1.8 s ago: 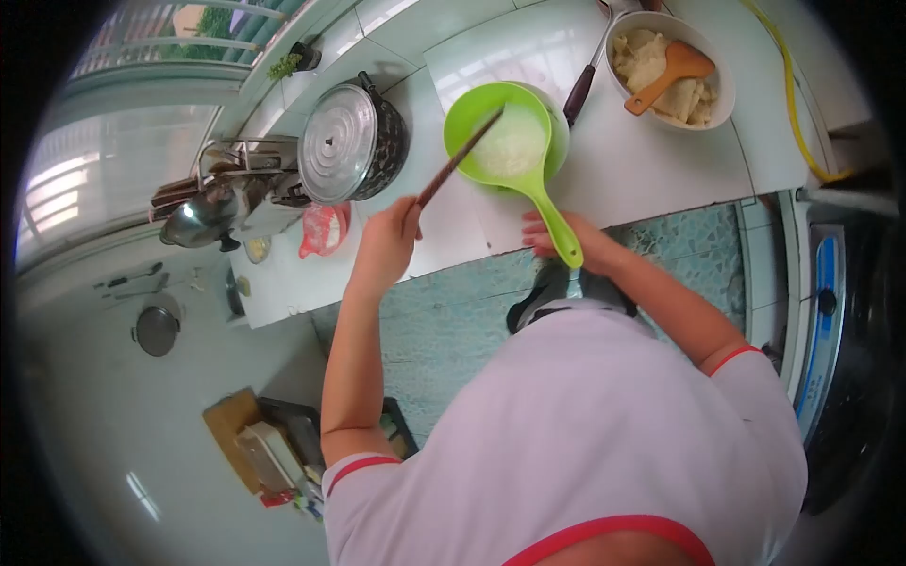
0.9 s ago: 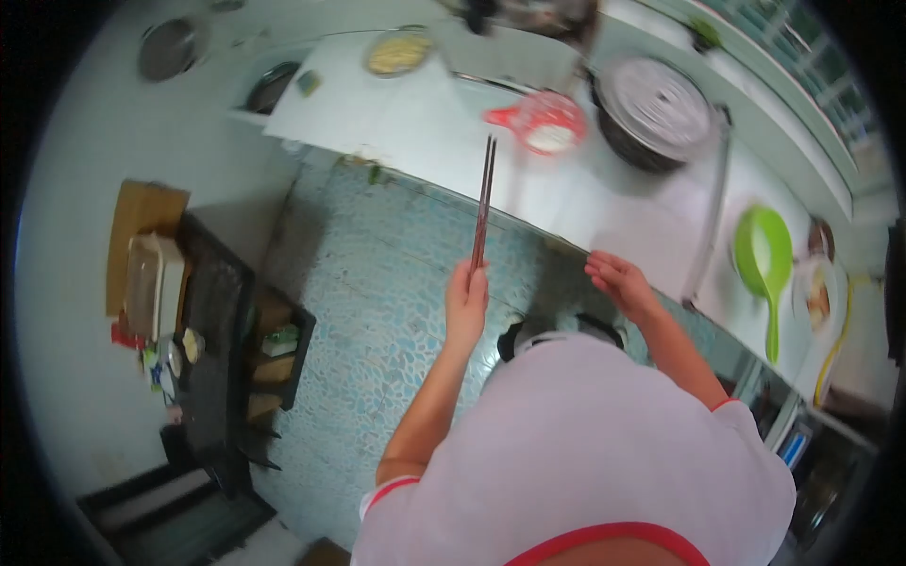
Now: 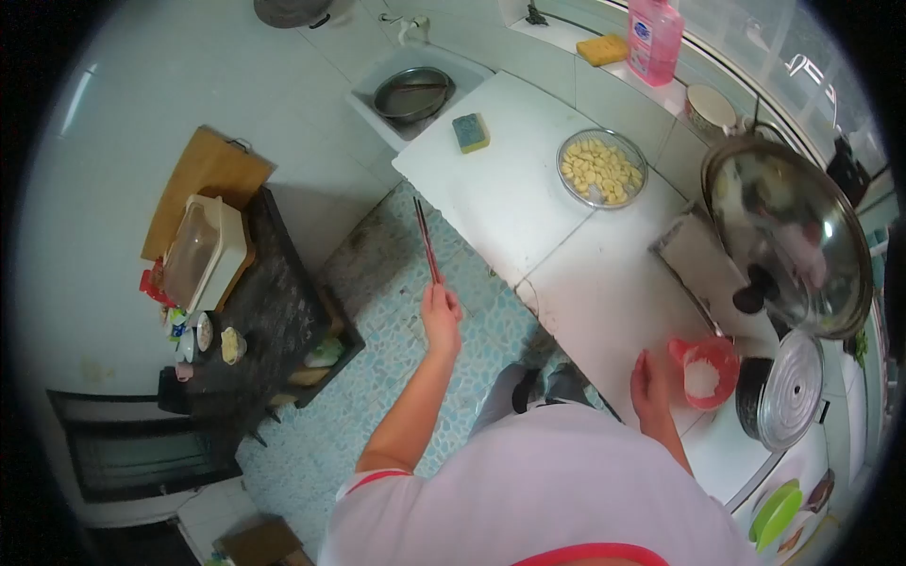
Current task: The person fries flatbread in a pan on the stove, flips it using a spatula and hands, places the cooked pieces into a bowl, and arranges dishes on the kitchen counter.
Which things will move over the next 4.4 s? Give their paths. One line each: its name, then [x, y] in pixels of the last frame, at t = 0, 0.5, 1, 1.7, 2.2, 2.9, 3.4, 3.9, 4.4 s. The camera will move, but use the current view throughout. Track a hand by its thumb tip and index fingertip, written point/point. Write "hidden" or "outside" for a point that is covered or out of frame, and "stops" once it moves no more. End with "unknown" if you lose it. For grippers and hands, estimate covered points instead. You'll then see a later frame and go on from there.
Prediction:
pair of dark wooden chopsticks: [428, 246] [388, 86] hidden hidden hidden hidden hidden hidden hidden
red plastic flour scoop: [705, 372] [705, 372] [705, 372] [694, 362] outside outside outside outside outside
left hand: [439, 286]/[447, 282] [383, 100]/[400, 103] [460, 118]/[465, 122] [678, 360]/[660, 363] outside outside outside outside outside
right hand: [648, 360]/[646, 356] [617, 353]/[611, 351] [575, 411]/[575, 408] [466, 541]/[469, 537] outside outside outside outside outside

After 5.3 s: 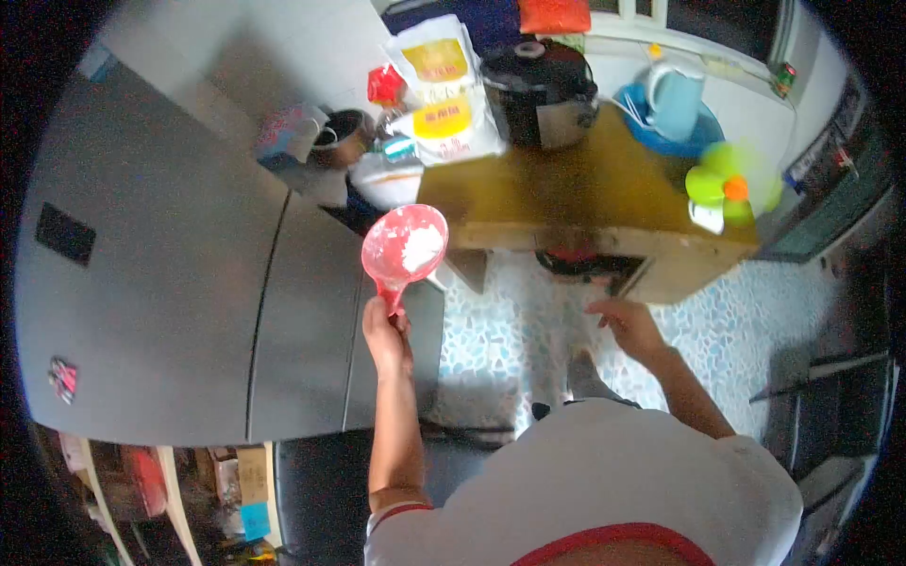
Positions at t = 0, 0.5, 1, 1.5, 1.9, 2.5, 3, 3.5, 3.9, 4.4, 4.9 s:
red plastic flour scoop: [405, 246] [403, 27] [425, 38] hidden hidden hidden hidden hidden hidden hidden hidden
open white and yellow flour bag: [433, 61] [433, 61] [427, 42] [438, 47] [443, 58] [485, 44] hidden hidden hidden hidden hidden
left hand: [380, 299]/[389, 304] [368, 44]/[371, 45] [396, 21]/[407, 28] [453, 67]/[451, 56] [453, 80]/[452, 78] [585, 230]/[571, 234] [716, 490]/[700, 512] [753, 531]/[746, 537] [767, 556]/outside unknown
right hand: [609, 319]/[596, 313] [558, 182]/[548, 177] [522, 156]/[518, 153] [518, 155]/[514, 156] [518, 168]/[516, 162] [612, 273]/[616, 276] [699, 479]/[715, 480] [753, 563]/[759, 550] outside unknown

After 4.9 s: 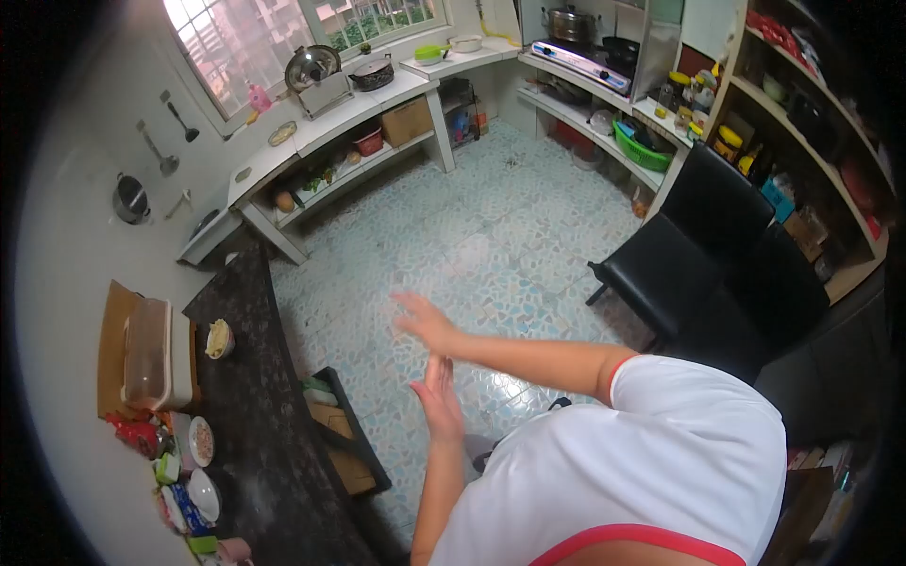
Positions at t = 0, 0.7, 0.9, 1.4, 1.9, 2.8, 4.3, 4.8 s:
small white bowl of flatbread: [219, 338] [219, 338] [219, 338] [219, 338] [217, 333] [203, 368] hidden hidden
large pale flatbread: [218, 338] [218, 338] [218, 338] [218, 338] [216, 333] [203, 369] hidden hidden
left hand: [414, 382]/[441, 346] [362, 269]/[362, 271] [348, 234]/[351, 239] [259, 308]/[261, 307] [219, 336]/[223, 341] [211, 369]/[210, 372] [404, 106]/[405, 109] [432, 82]/[430, 86]
right hand: [398, 328]/[400, 297] [399, 167]/[404, 177] [402, 131]/[399, 138] [341, 88]/[335, 87] [241, 140]/[242, 145] [267, 162]/[266, 163] [468, 5]/[467, 2] outside

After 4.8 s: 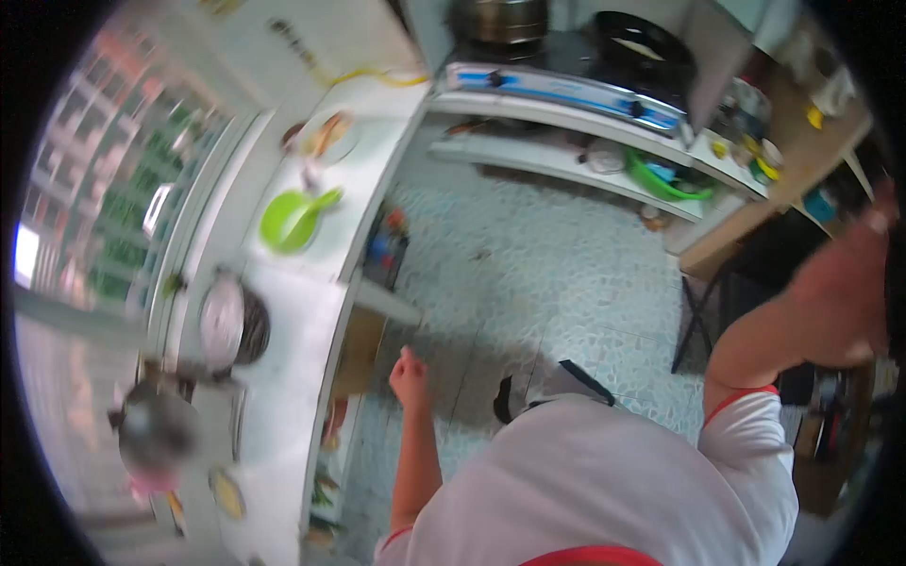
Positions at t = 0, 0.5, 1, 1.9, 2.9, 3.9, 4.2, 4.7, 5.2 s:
small white bowl of flatbread: hidden hidden hidden hidden outside outside outside outside [692, 401]
large pale flatbread: hidden hidden hidden hidden outside outside outside outside [678, 391]
left hand: [406, 351]/[416, 365] [437, 368]/[423, 369] [433, 360]/[449, 364] [467, 525]/[478, 516] outside outside outside outside [597, 393]/[587, 356]
right hand: [866, 250]/[867, 231] [685, 107]/[681, 111] [668, 76]/[650, 74] [583, 149]/[593, 156] [399, 474]/[401, 479] outside outside outside [643, 382]/[618, 354]

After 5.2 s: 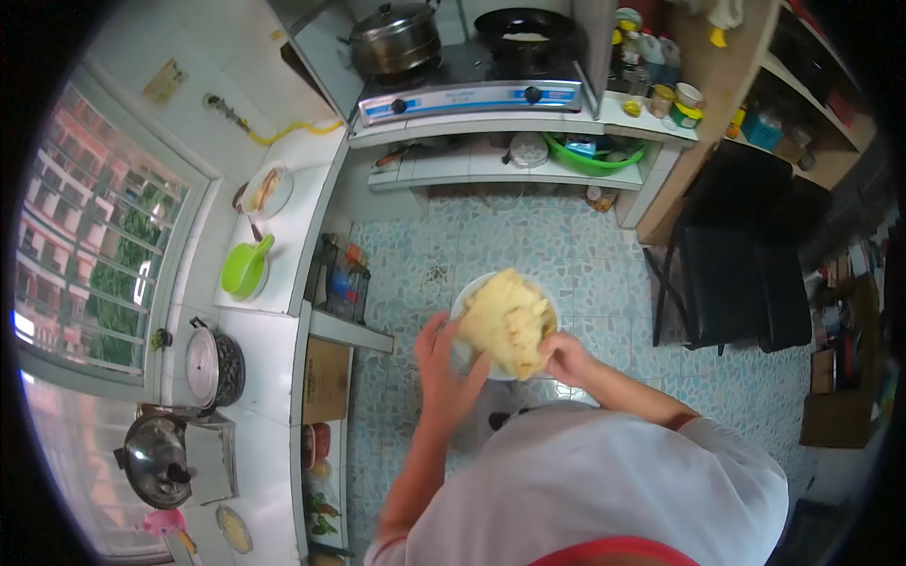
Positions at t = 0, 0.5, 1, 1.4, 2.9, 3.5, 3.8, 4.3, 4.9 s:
small white bowl of flatbread: [505, 325] [408, 116] [478, 74] [430, 73] [579, 64] [587, 66] [586, 66] [560, 44] [578, 61]
wooden spatula: [266, 188] [266, 188] [269, 187] [273, 195] [506, 58] [510, 38] [512, 27] [478, 9] [485, 56]
small browned flatbread: [524, 37] [524, 37] [524, 37] [524, 37] [524, 37] [529, 30] [530, 8] outside [520, 27]
large pale flatbread: [505, 323] [425, 125] [484, 77] [432, 72] [569, 41] [580, 46] [579, 45] [555, 31] [573, 44]
left hand: [484, 357]/[458, 320] [286, 181]/[292, 178] [263, 187]/[263, 188] [281, 181]/[270, 187] [494, 29]/[492, 32] [513, 37]/[509, 37] [516, 16]/[511, 14] outside [483, 25]/[480, 27]
right hand: [545, 341]/[518, 319] [531, 185]/[517, 178] [559, 133]/[550, 133] [513, 105]/[514, 110] [603, 125]/[601, 127] [609, 128]/[604, 129] [607, 127]/[602, 129] [588, 110]/[582, 113] [600, 125]/[594, 128]

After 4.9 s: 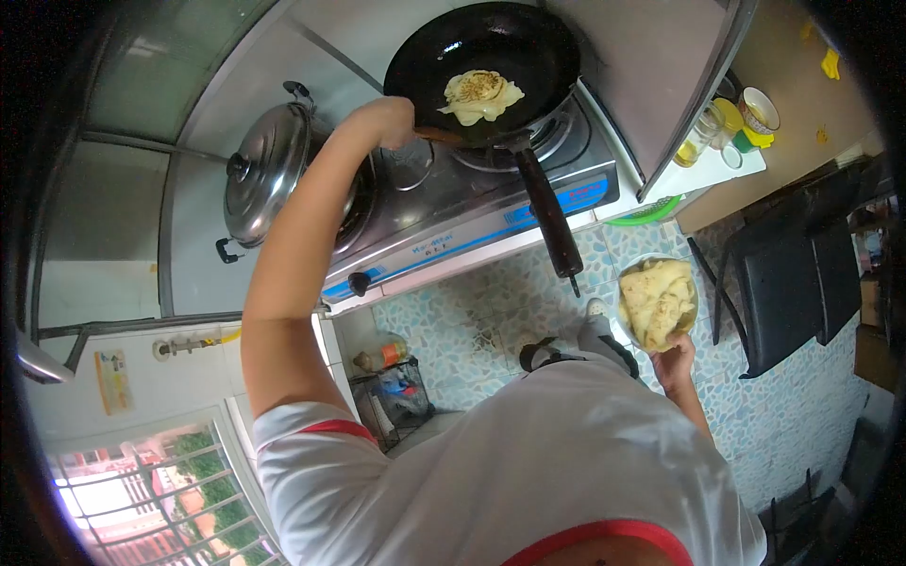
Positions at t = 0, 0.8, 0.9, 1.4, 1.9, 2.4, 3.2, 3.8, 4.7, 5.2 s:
small white bowl of flatbread: [657, 303] [686, 293] [687, 291] [679, 299] [659, 297] [613, 365] [487, 406] [453, 415] [371, 353] [527, 129]
wooden spatula: [436, 136] [490, 72] [491, 53] [478, 40] [355, 101] [241, 466] [265, 428] [257, 426] [265, 437] [265, 437]
small browned flatbread: [480, 95] [510, 47] [510, 31] [496, 18] [376, 45] [221, 445] [276, 419] stops
large pale flatbread: [657, 303] [686, 293] [687, 291] [679, 299] [659, 297] [613, 365] [487, 405] [453, 415] [337, 347] [462, 31]
left hand: [401, 133]/[398, 133] [471, 90]/[459, 84] [484, 72]/[470, 68] [477, 67]/[466, 63] [379, 129]/[372, 122] [259, 466]/[256, 468] [274, 436]/[279, 435] [264, 432]/[267, 433] [317, 381]/[316, 326] [415, 19]/[393, 4]
right hand: [673, 335]/[662, 314] [698, 322]/[687, 302] [699, 322]/[688, 302] [690, 330]/[680, 310] [674, 331]/[662, 309] [625, 403]/[624, 362] [496, 448]/[508, 400] [467, 459]/[470, 410] [406, 410]/[391, 335] [586, 156]/[548, 132]

